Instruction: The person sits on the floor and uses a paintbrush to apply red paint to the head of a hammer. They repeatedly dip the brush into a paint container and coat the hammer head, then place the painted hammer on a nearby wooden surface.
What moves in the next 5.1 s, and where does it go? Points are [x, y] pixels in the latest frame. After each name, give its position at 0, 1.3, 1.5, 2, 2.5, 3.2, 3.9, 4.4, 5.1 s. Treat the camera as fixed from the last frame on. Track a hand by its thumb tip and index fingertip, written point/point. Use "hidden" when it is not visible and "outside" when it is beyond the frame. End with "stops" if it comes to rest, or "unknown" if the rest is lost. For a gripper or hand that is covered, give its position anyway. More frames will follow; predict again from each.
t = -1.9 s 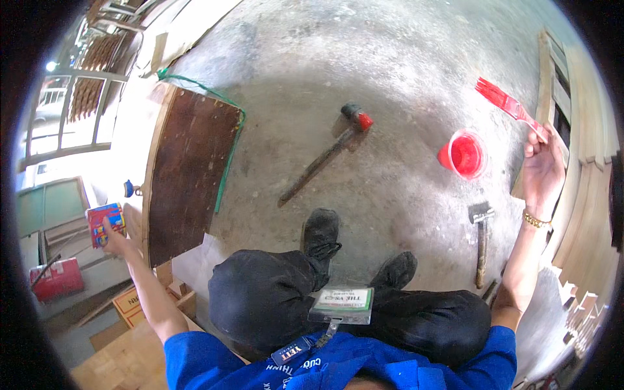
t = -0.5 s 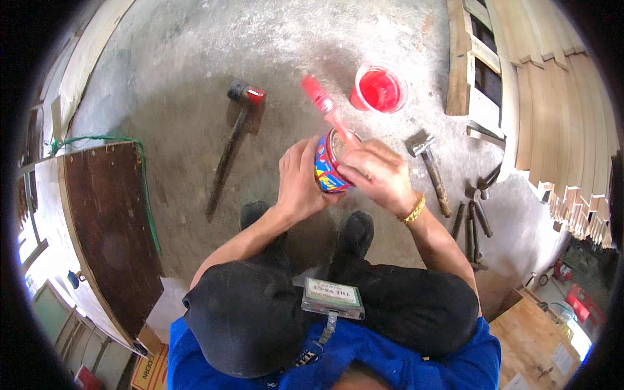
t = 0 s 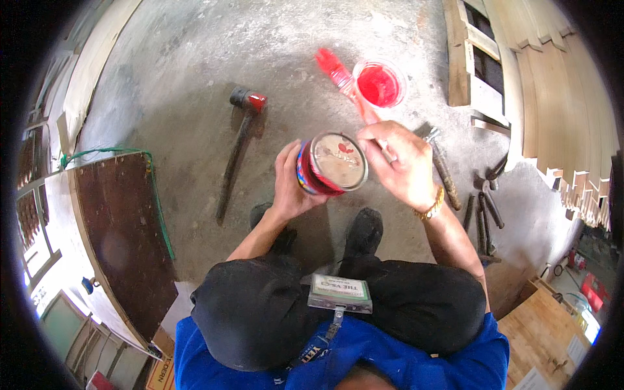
red paintbrush: [351, 90] [334, 37] [378, 64] [346, 146] [317, 143] [369, 125] [376, 115] [390, 123] [417, 124]
hammer with red head and black rubber cap: [241, 138] [241, 138] [241, 138] [241, 138] [245, 130] [238, 158] [290, 162] [295, 168] [301, 179]
paint can with blue label: [322, 171] [307, 161] [308, 154] stops
round paint can lid: [338, 162] [334, 116] [322, 99] stops
left hand: [331, 191]/[300, 145] [312, 195]/[296, 145] [318, 187]/[295, 134] [302, 170]/[283, 139] [249, 144]/[239, 133] [234, 189]/[234, 180] [265, 193]/[268, 170] [265, 204]/[272, 177] [268, 219]/[273, 184]
right hand: [367, 145]/[368, 140] [360, 102]/[350, 77] [402, 118]/[395, 95] [377, 162]/[376, 152] [330, 146]/[327, 141] [413, 107]/[407, 104] [422, 94]/[420, 84] [442, 104]/[440, 96] [466, 112]/[461, 107]

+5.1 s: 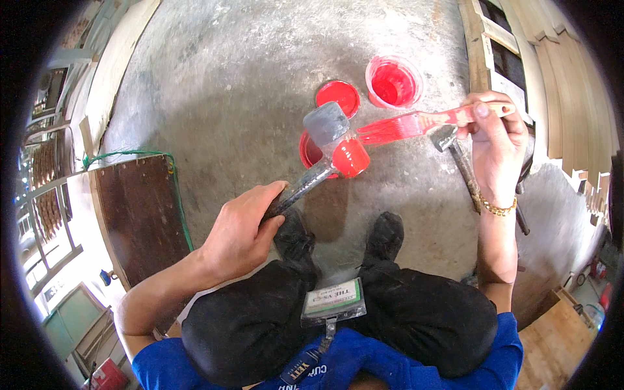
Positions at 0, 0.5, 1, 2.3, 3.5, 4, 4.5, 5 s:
red paintbrush: [429, 121] [435, 120] [441, 121] [423, 174] [409, 143] [387, 162] [406, 146] hidden
hammer with red head and black rubber cap: [307, 181] [313, 178] [314, 183] [286, 192] [272, 222] [251, 230] [244, 176] [200, 12]
left hand: [278, 221]/[283, 187] [280, 217]/[285, 184] [283, 219]/[284, 187] [282, 225]/[269, 200] [257, 224]/[258, 188] [254, 227]/[261, 199] [244, 215]/[265, 191] [196, 91]/[301, 109]
right hand: [481, 106]/[476, 100] [492, 103]/[485, 99] [502, 102]/[492, 100] [504, 113]/[483, 112] [477, 96]/[460, 97] [444, 114]/[431, 107] [470, 114]/[457, 103] unknown

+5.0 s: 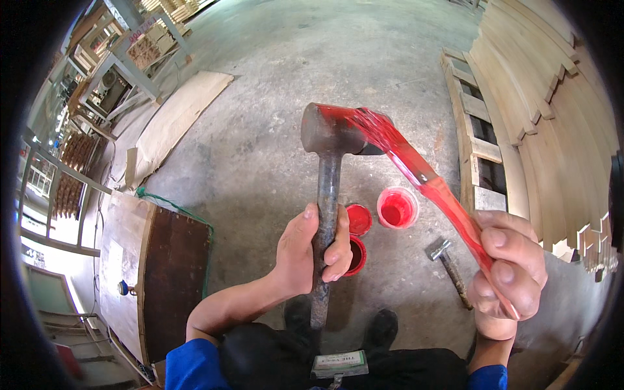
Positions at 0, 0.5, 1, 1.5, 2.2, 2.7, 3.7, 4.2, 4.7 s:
red paintbrush: [429, 185] [385, 216] [394, 181] [415, 179] [377, 197] [369, 228] [371, 197] [358, 209] [455, 179]
hammer with red head and black rubber cap: [329, 185] [325, 193] [336, 196] [336, 201] [333, 197] [327, 200] [317, 196] [319, 198] [343, 194]
left hand: [304, 204]/[344, 223] [302, 209]/[344, 225] [312, 217]/[349, 234] [313, 219]/[350, 236] [310, 218]/[347, 235] [306, 217]/[343, 236] [299, 216]/[338, 228] [299, 216]/[338, 229] [356, 224]/[352, 224]
right hand: [459, 284]/[494, 270] [420, 292]/[451, 267] [431, 256]/[451, 235] [449, 252]/[483, 230] [418, 273]/[432, 266] [409, 293]/[419, 286] [400, 256]/[419, 251] [389, 261]/[403, 254] [509, 235]/[518, 211]

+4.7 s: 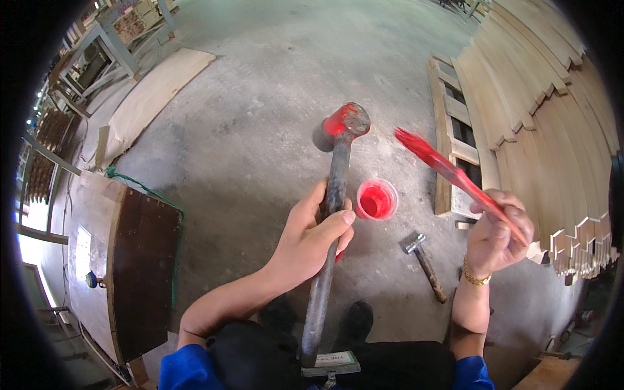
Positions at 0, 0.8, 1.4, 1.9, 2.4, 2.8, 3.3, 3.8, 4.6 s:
red paintbrush: [453, 174] [391, 182] [377, 186] [390, 185] [423, 177] [411, 155] [408, 166] [410, 168] [404, 170]
hammer with red head and black rubber cap: [337, 180] [339, 196] [337, 200] [335, 198] [335, 201] stops
left hand: [350, 213]/[345, 212] [358, 221]/[353, 217] [353, 216]/[352, 219] [335, 213]/[354, 201] [322, 211]/[359, 203] [325, 215]/[355, 210] stops
right hand: [502, 229]/[511, 209] [416, 220]/[427, 216] [403, 219]/[412, 213] [414, 215]/[421, 210] [468, 194]/[470, 180] [451, 154]/[449, 145] [450, 169]/[446, 157] [443, 170]/[444, 158] [429, 171]/[432, 161]

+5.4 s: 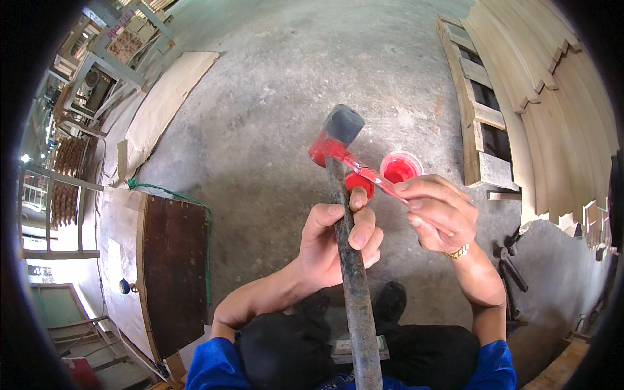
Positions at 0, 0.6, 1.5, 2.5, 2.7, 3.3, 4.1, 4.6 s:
red paintbrush: [378, 181] [365, 167] [355, 170] [405, 153] [423, 148] [447, 217] [414, 211] [422, 209]
hammer with red head and black rubber cap: [339, 195] [323, 188] [333, 190] [325, 168] [327, 167] [337, 203] [343, 211] [342, 211]
left hand: [334, 204]/[356, 204] [319, 198]/[342, 198] [332, 196]/[355, 194] [352, 206]/[353, 198] [349, 199]/[342, 193] [315, 213]/[319, 194] [325, 219]/[329, 201] [325, 220]/[327, 202]
right hand: [400, 213]/[411, 203] [397, 192]/[399, 186] [381, 197]/[386, 190] [440, 171]/[443, 158] [461, 161]/[461, 151] [503, 220]/[510, 212] [438, 216]/[449, 208] [451, 213]/[462, 211]

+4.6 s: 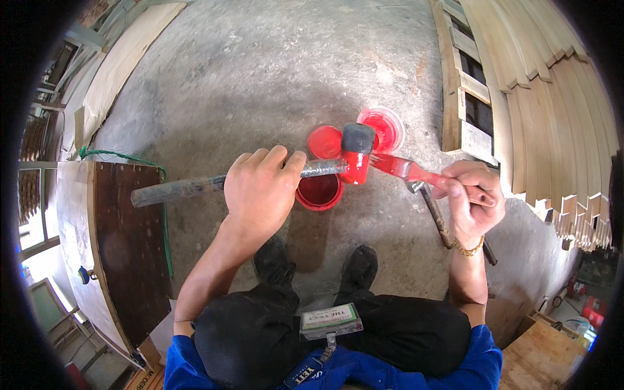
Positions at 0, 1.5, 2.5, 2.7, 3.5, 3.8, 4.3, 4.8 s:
red paintbrush: [414, 173] [437, 181] [448, 161] [451, 157] [455, 165] [453, 158] [512, 128] [452, 74]
hammer with red head and black rubber cap: [314, 169] [318, 175] [318, 175] [318, 174] [320, 183] [312, 181] [303, 138] [306, 130]
left hand: [294, 178]/[297, 158] [300, 183]/[298, 163] [300, 183]/[296, 161] [301, 184]/[297, 162] [310, 192]/[303, 166] [311, 193]/[303, 167] [299, 176]/[321, 189] [307, 157]/[330, 170]
right hand: [448, 181]/[461, 180] [495, 179]/[501, 173] [507, 157]/[505, 155] [505, 152]/[502, 150] [525, 158]/[513, 153] [522, 154]/[508, 150] [568, 232]/[571, 184] [493, 182]/[529, 171]

